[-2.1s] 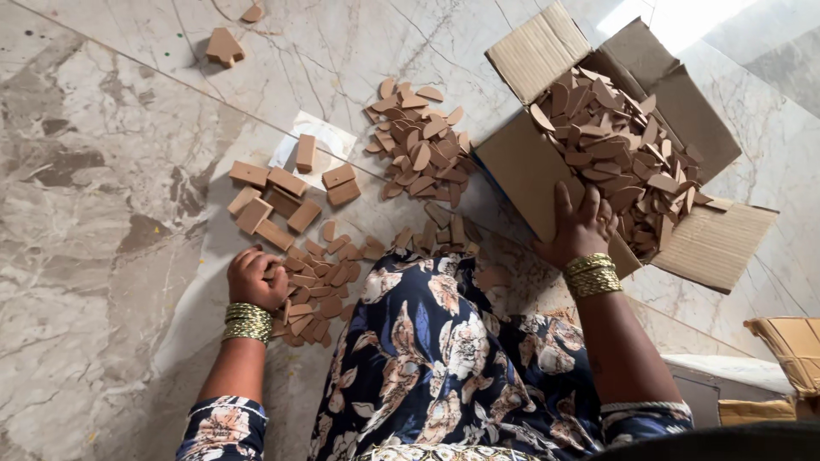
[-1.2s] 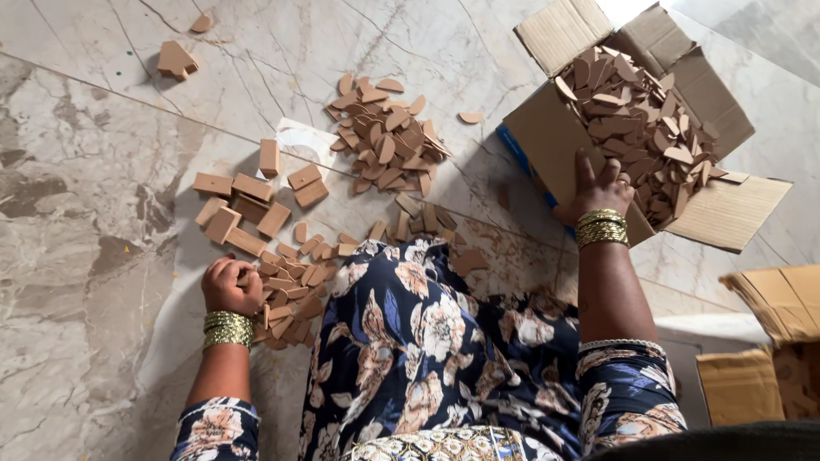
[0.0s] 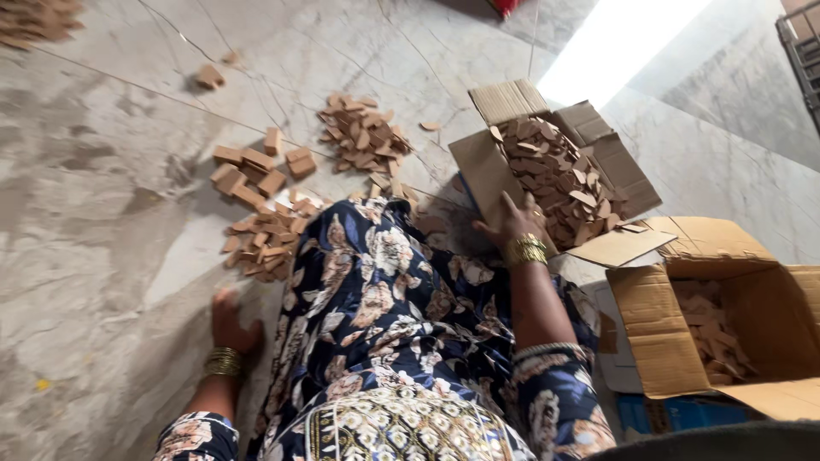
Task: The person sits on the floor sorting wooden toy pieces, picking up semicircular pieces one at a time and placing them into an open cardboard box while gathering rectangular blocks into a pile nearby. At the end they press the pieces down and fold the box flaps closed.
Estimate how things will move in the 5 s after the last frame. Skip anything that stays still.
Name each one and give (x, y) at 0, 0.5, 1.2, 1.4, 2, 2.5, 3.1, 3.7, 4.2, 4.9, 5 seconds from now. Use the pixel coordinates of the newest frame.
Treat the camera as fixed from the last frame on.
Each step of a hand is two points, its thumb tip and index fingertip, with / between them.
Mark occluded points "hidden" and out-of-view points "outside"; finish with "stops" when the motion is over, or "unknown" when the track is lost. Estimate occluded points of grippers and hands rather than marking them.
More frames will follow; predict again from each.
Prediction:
bunch of flat rectangular wooden strips: (387, 190) (387, 190) (387, 190) (387, 190) (387, 190) (391, 202) (409, 200) (414, 206) (426, 234) (435, 229) (435, 229)
handful of small rounded wooden pieces: (266, 241) (266, 241) (266, 241) (266, 241) (293, 224) (309, 207) (308, 218) stops
left hand: (268, 317)/(239, 280) (273, 333)/(262, 303) (265, 330)/(261, 302) (281, 302)/(269, 274) (310, 271)/(293, 234) (333, 257)/(305, 212) (327, 256)/(298, 215) stops
right hand: (472, 226)/(505, 190) (503, 254)/(513, 219) (411, 289)/(406, 278) (413, 293)/(409, 283) (358, 259)/(346, 225) (368, 253)/(366, 228) (384, 244)/(393, 225) (390, 229)/(394, 215) (426, 261)/(428, 250) (383, 225)/(380, 210) (385, 233)/(389, 227)

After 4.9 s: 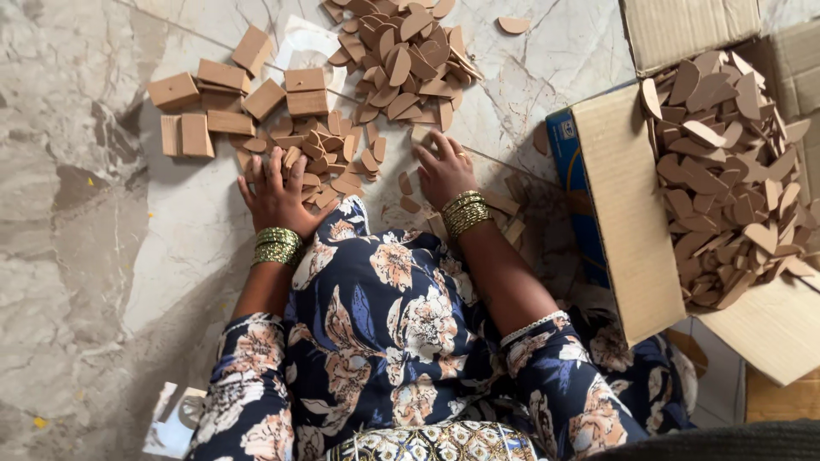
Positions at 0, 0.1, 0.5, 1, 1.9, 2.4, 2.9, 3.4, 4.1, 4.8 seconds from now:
handful of small rounded wooden pieces: (320, 160) (320, 160) (320, 160) (319, 174) (328, 174) (371, 158) (639, 227) (690, 215) hidden hidden
left hand: (338, 203)/(300, 153) (339, 204)/(301, 154) (340, 205)/(299, 153) (330, 195)/(267, 156) (339, 178)/(322, 165) (373, 139)/(355, 145) (633, 192)/(636, 209) (690, 201)/(690, 178) (653, 204)/(697, 172) (280, 198)/(266, 172)
right hand: (419, 169)/(415, 148) (421, 180)/(426, 171) (494, 157)/(527, 127) (361, 220)/(355, 155) (342, 191)/(332, 165) (379, 173)/(391, 153) (672, 247)/(672, 234) (729, 232)/(701, 220) (680, 190)/(698, 173) (606, 197)/(634, 172)

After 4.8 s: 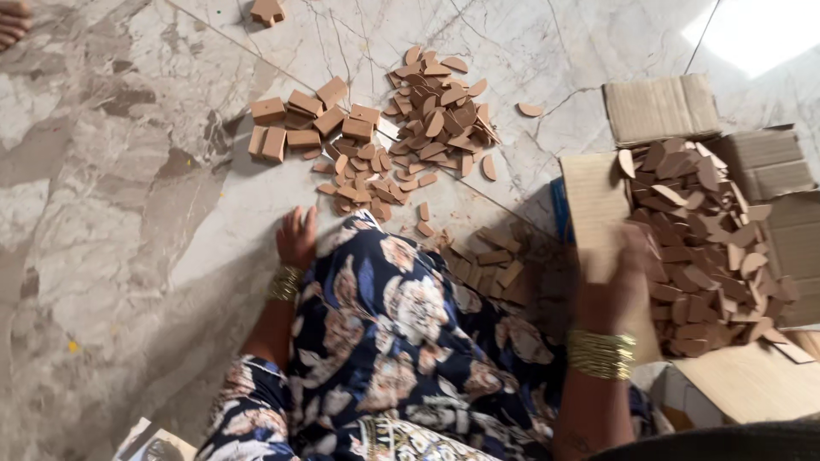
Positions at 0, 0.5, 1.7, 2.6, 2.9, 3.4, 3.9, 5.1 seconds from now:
handful of small rounded wooden pieces: (365, 182) (371, 191) (395, 190) (494, 208) (680, 283) (707, 253) hidden hidden
left hand: (319, 220)/(314, 196) (366, 235)/(345, 165) (389, 209)/(394, 191) (494, 200)/(502, 196) (661, 268)/(675, 258) (670, 246)/(698, 223) (665, 246)/(683, 235) (377, 235)/(385, 207)
right hand: (592, 247)/(614, 225) (401, 251)/(402, 197) (394, 227)/(403, 197) (474, 212)/(497, 209) (652, 282)/(678, 287) (675, 257)/(718, 255) (677, 242)/(701, 230) (684, 252)/(740, 259)

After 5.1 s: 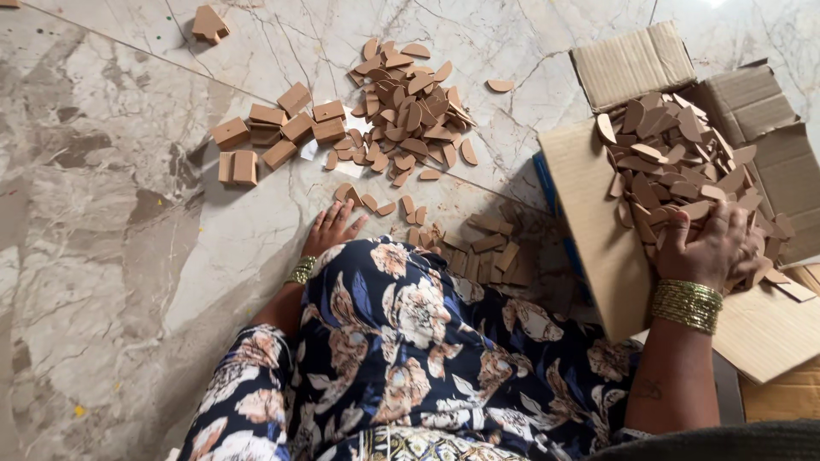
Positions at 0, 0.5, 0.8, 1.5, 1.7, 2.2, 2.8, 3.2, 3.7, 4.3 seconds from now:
few small semicircular wooden pieces: (418, 220) (414, 214) (412, 211) (406, 208) (404, 206) (408, 195) (412, 200) (462, 194) (688, 237) (712, 204)
few small semicircular wooden pieces: (365, 201) (365, 201) (368, 201) (366, 186) (373, 184) (378, 188) (372, 184) (364, 194) (338, 181) (516, 183)
left hand: (369, 237)/(371, 207) (373, 241)/(373, 218) (397, 256)/(406, 222) (376, 223)/(362, 151) (379, 225)/(374, 153) (394, 210)/(385, 177) (379, 200)/(381, 184) (380, 200)/(376, 192) (356, 179)/(349, 174) (535, 194)/(529, 187)
right hand: (675, 204)/(731, 201) (413, 240)/(416, 217) (405, 243)/(409, 223) (396, 246)/(415, 191) (395, 243)/(411, 186) (397, 220)/(399, 193) (401, 208)/(408, 205) (453, 199)/(450, 201) (646, 228)/(644, 233) (657, 187)/(678, 163)

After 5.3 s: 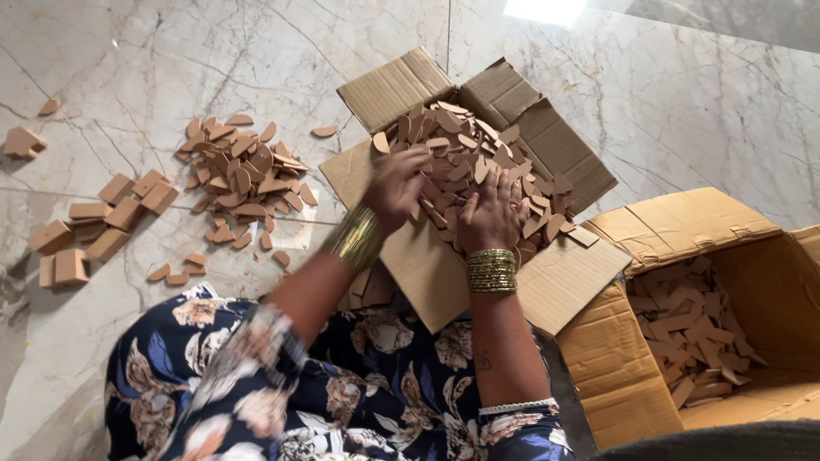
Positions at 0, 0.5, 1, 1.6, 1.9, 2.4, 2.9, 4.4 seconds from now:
open blue cardboard box of semicircular pieces: (471, 183) (477, 188) (444, 201) (445, 195) (445, 201) (438, 200) (434, 198) (431, 195)
left hand: (420, 176)/(422, 160) (392, 202)/(390, 225) (416, 281)/(425, 283) (405, 270)/(420, 268) (325, 222)/(339, 207) (334, 225)/(340, 205) (327, 229)/(337, 211) (334, 230)/(345, 211)
right hand: (475, 196)/(497, 169) (484, 196)/(506, 166) (478, 218)/(480, 184) (433, 218)/(418, 200) (363, 235)/(346, 225) (436, 191)/(432, 174) (397, 187)/(408, 151) (419, 183)/(438, 154)

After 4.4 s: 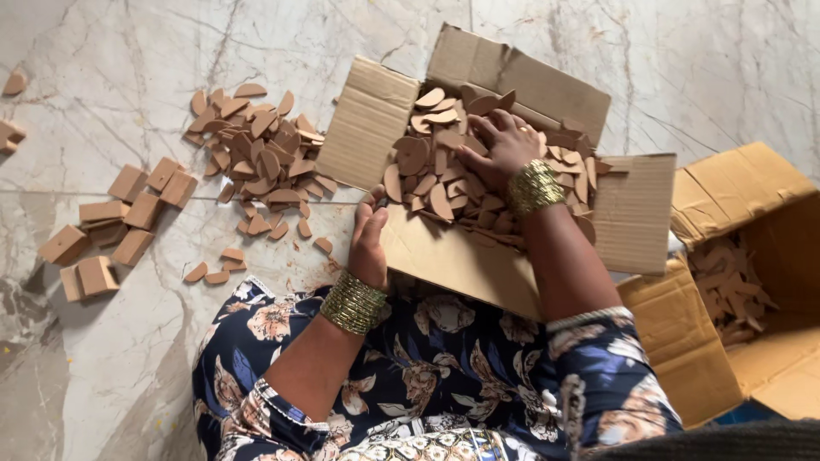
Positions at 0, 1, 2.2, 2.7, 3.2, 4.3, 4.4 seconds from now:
left hand: (382, 212)/(384, 189) (397, 193)/(396, 176) (222, 266)/(178, 252) (260, 261)/(216, 229) (251, 254)/(225, 234) (297, 250)/(276, 209) (290, 279)/(269, 236)
right hand: (458, 152)/(472, 118) (517, 149)/(539, 120) (488, 157)/(514, 125) (502, 157)/(528, 123) (474, 132)/(483, 100) (314, 299)/(298, 246) (315, 296)/(302, 242)

